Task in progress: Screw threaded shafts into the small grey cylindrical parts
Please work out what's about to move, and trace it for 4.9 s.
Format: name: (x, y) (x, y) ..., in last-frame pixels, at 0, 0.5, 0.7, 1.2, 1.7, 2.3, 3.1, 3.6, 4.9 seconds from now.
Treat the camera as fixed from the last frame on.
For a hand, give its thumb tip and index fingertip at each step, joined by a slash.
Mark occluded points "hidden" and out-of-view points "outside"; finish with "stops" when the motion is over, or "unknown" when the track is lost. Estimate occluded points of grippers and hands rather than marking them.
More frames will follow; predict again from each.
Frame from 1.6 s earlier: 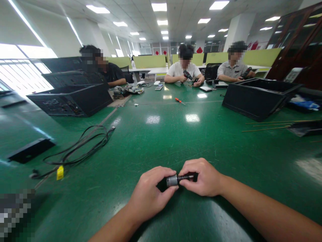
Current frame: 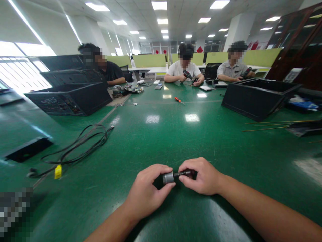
small grey cylindrical part: (169, 177) (168, 177) (168, 177) (167, 177) (166, 176) (165, 175) (165, 175) (163, 174) (162, 173)

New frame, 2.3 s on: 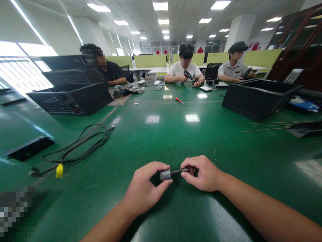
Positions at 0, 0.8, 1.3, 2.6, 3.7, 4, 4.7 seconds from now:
small grey cylindrical part: (166, 175) (165, 174) (163, 174) (162, 172) (115, 162) hidden hidden
dark threaded shaft: (185, 170) (185, 169) (185, 168) (186, 168) (192, 167) (190, 167) (186, 170)
left hand: (168, 179)/(169, 169) (168, 178)/(169, 169) (166, 177)/(167, 168) (165, 177)/(166, 167) (123, 166)/(117, 156) unknown
right hand: (183, 175)/(182, 174) (184, 175)/(183, 173) (184, 174)/(183, 173) (185, 174)/(185, 172) (188, 172)/(189, 172) (186, 172)/(187, 172) (181, 179)/(179, 175)

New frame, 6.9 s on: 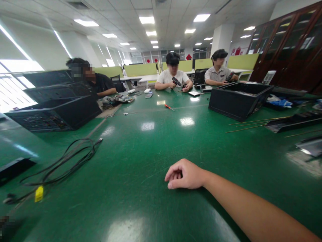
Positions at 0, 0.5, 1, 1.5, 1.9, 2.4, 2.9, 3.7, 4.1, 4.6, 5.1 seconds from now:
small grey cylindrical part: hidden (144, 180) (156, 185) stops
dark threaded shaft: hidden (146, 177) (167, 181) (169, 179) stops
right hand: (167, 191)/(165, 185) (173, 161)/(168, 165) (168, 177)/(165, 173) (167, 191)/(163, 180) (167, 190)/(166, 183) (166, 186)/(165, 185) stops

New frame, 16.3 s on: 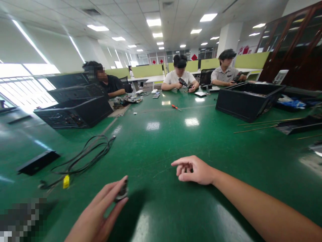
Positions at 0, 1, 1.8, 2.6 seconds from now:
right hand: (178, 180)/(172, 170) (178, 173)/(177, 171) stops

